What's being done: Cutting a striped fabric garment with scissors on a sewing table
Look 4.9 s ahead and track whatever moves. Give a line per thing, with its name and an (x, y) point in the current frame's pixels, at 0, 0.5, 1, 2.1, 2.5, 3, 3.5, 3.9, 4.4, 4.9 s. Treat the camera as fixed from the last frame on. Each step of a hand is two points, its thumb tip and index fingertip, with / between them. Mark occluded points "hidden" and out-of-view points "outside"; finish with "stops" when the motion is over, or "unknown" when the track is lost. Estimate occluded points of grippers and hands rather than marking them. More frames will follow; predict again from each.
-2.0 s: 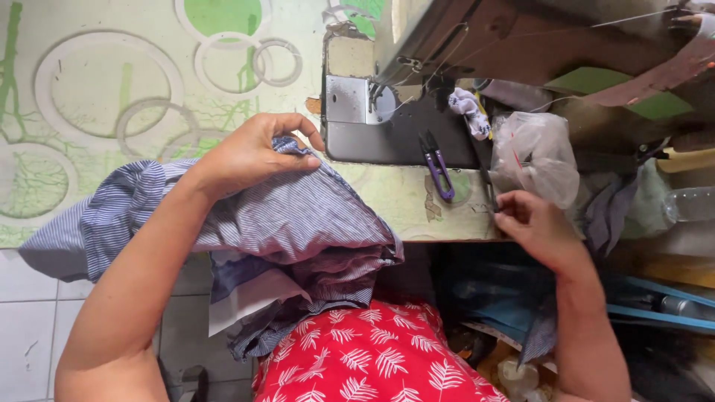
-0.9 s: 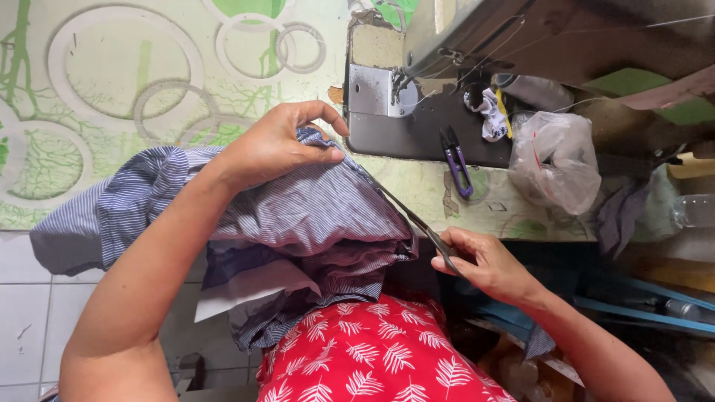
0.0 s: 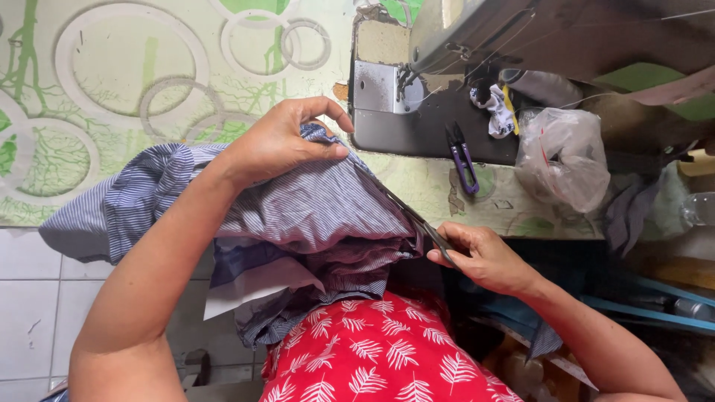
large metal scissors: (417, 220) (412, 219) (410, 216) (403, 205) (392, 193) (392, 193) (383, 183) (383, 182) (374, 175) (370, 169)
left hand: (345, 155)/(353, 126) (338, 162)/(345, 121) (339, 159)/(341, 108) (304, 128)/(300, 100) (304, 126)/(299, 94) (303, 126)/(298, 92) (301, 124)/(294, 87) (284, 98)/(271, 74) (282, 98)/(267, 72) (273, 94)/(260, 66)
right hand: (430, 254)/(438, 257) (422, 248)/(432, 249) (423, 248)/(432, 250) (422, 240)/(430, 244) (409, 228)/(419, 231) (409, 230)/(420, 233) (396, 219)/(406, 221) (397, 217)/(420, 221) (385, 207)/(401, 211) (378, 200)/(402, 201)

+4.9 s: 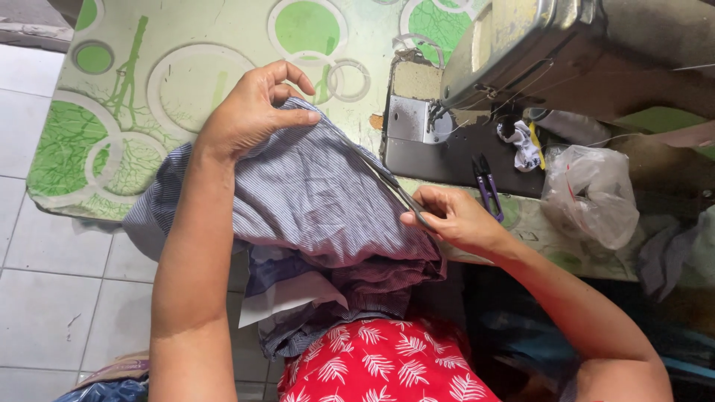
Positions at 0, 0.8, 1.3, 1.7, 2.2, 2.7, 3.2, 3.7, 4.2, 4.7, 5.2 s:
large metal scissors: (397, 189) (392, 178) (383, 168) (382, 165) (372, 160) (375, 159) (355, 148) (368, 141) (372, 151) (358, 148) (350, 143)
blue striped garment: (318, 228) (306, 222) (303, 221) (298, 219) (296, 219) (296, 219) (295, 219) (302, 217) (298, 219) (292, 216) (289, 214)
left hand: (318, 119)/(309, 95) (299, 111)/(296, 82) (288, 100)/(285, 77) (278, 93)/(270, 72) (280, 92)/(271, 72) (259, 82)/(253, 63) (256, 80)/(252, 63) (242, 104)/(249, 98) (251, 84)/(253, 73) (256, 80)/(253, 68) (255, 76)/(252, 67)
right hand: (402, 218)/(425, 221) (406, 215)/(416, 218) (395, 203)/(405, 206) (394, 198)/(416, 202) (377, 190)/(401, 191) (387, 188)/(410, 189) (363, 179)/(388, 180) (386, 177)/(394, 180) (392, 185)/(405, 189) (371, 177)/(385, 181) (365, 178)/(376, 180)

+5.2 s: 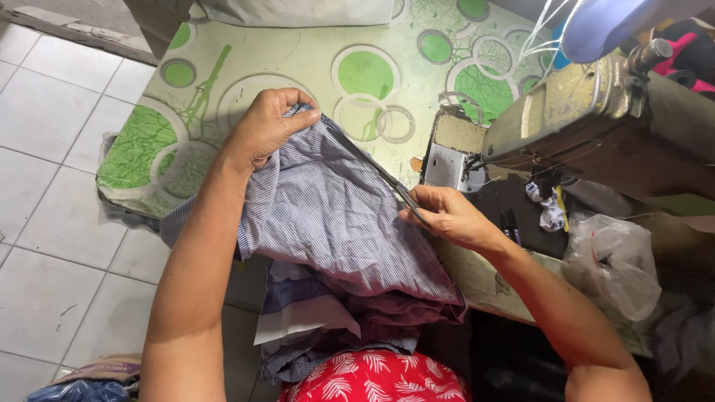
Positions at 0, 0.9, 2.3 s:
large metal scissors: (392, 182) (377, 173) (356, 152)
right hand: (401, 216)/(411, 219) (397, 205)/(397, 205) (377, 192)/(377, 187)

